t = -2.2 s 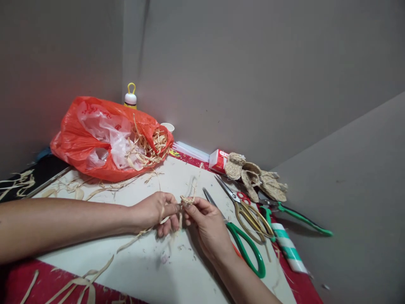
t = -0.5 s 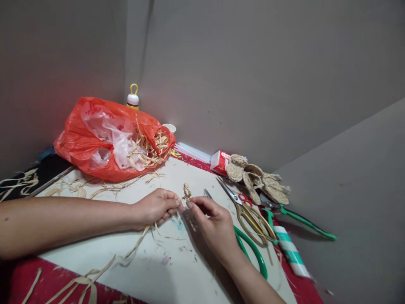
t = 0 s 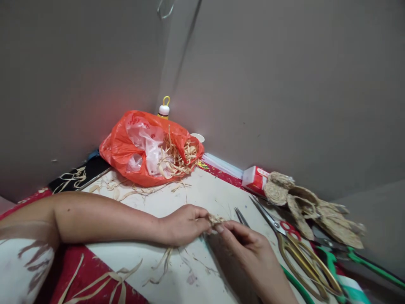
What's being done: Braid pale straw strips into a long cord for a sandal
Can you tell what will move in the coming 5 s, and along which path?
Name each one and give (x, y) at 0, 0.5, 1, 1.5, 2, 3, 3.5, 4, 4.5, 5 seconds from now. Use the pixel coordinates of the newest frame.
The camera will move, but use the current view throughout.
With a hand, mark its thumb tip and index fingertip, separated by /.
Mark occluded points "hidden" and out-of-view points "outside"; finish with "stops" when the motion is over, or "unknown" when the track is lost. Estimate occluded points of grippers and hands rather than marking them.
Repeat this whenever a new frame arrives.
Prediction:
braided straw cord: (215, 221) (217, 222) (216, 221) (219, 223) (238, 212) (221, 234) (221, 232) (227, 227) (222, 220) (221, 221)
left hand: (210, 226)/(209, 233) (216, 226)/(209, 233) (219, 221)/(209, 232) (221, 222)/(212, 230) (216, 214)/(210, 222) (220, 214)/(211, 220) (222, 226)/(216, 236) (214, 235)/(211, 239) (211, 239)/(215, 241) (210, 238)/(208, 241)
right hand: (216, 228)/(217, 238) (223, 223)/(218, 218) (224, 230)/(217, 222) (226, 233)/(218, 221) (276, 224)/(269, 215) (240, 242)/(220, 233) (233, 238)/(229, 246) (237, 225)/(238, 238) (227, 225)/(218, 226) (227, 228)/(221, 228)

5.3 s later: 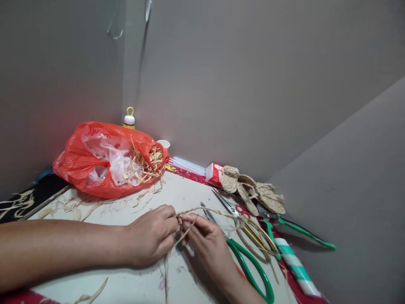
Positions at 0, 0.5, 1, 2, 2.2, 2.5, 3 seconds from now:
braided straw cord: (180, 219) (177, 222) (177, 224) (185, 229) (184, 230) (183, 230) (185, 234)
left hand: (173, 236)/(175, 240) (171, 242)/(178, 243) (167, 248)/(171, 247) (178, 238)/(178, 251) (178, 239)/(178, 251) (177, 231)/(182, 244) (180, 241)/(187, 247)
right hand: (183, 223)/(178, 221) (179, 226)/(176, 225) (174, 226)/(177, 231) (181, 232)/(183, 231) (179, 232)/(183, 228) (188, 229)/(181, 225) (186, 230)/(188, 229)

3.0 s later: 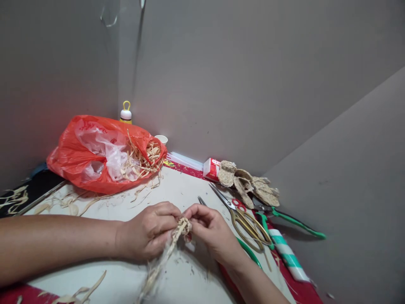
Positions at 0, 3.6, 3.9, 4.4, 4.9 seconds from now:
braided straw cord: (182, 226) (180, 184) (180, 181) stops
left hand: (177, 234)/(184, 239) (188, 175)/(187, 178) (186, 177)/(184, 179) (183, 180)/(180, 181) (182, 182)/(182, 180)
right hand: (183, 223)/(185, 222) (182, 185)/(183, 188) (183, 184)/(185, 186) (178, 177)/(177, 178) (178, 177)/(176, 177)

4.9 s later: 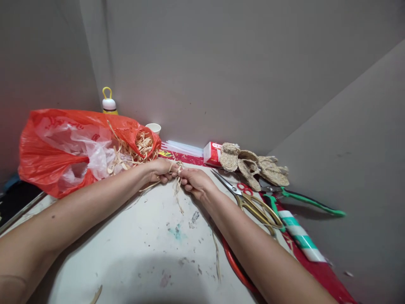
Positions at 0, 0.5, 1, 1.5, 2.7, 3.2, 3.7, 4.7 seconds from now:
left hand: (179, 175)/(179, 173) (179, 174)/(179, 172) (183, 174)/(181, 175) (180, 177)/(181, 180) (181, 178)/(182, 182) (178, 204)/(180, 207) (182, 172)/(181, 178) (182, 174)/(179, 179)
right hand: (175, 169)/(174, 170) (176, 169)/(176, 174) (180, 175)/(184, 174) (179, 172)/(183, 177) (180, 174)/(189, 175) (179, 175)/(185, 177) (179, 174)/(187, 177) (182, 179)/(183, 182)

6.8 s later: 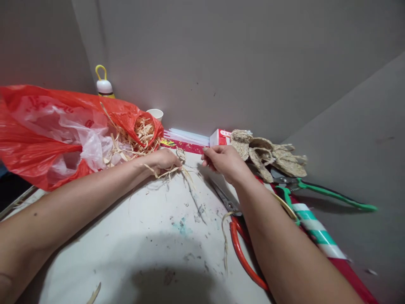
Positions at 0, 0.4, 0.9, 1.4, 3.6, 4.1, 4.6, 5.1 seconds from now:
braided straw cord: (181, 162) (186, 165) (187, 169) (186, 160) (182, 158) (182, 157) (182, 158) (186, 159)
left hand: (181, 168)/(180, 169) (184, 170)/(184, 172) (186, 175)/(185, 178) (186, 167)/(182, 171) unknown
right hand: (201, 151)/(201, 160) (193, 156)/(193, 161) (192, 158)/(194, 163) (190, 158)/(189, 155) (183, 164)/(184, 164) (182, 158)/(189, 160) (179, 157)/(184, 161) (180, 156)/(188, 159)

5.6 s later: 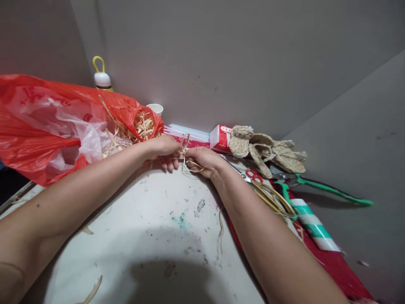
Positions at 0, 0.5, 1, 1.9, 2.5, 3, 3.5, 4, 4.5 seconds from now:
thin pale straw strip: hidden hidden hidden (171, 154) (139, 159) (107, 235) (120, 234) (143, 229) (158, 204)
left hand: (184, 156)/(183, 163) (174, 157)/(175, 159) (162, 137)/(164, 137) (161, 156)/(164, 157) (158, 131)/(161, 133) (128, 208)/(147, 214) (159, 205)/(159, 213) (182, 195)/(172, 192) (174, 178)/(175, 179)

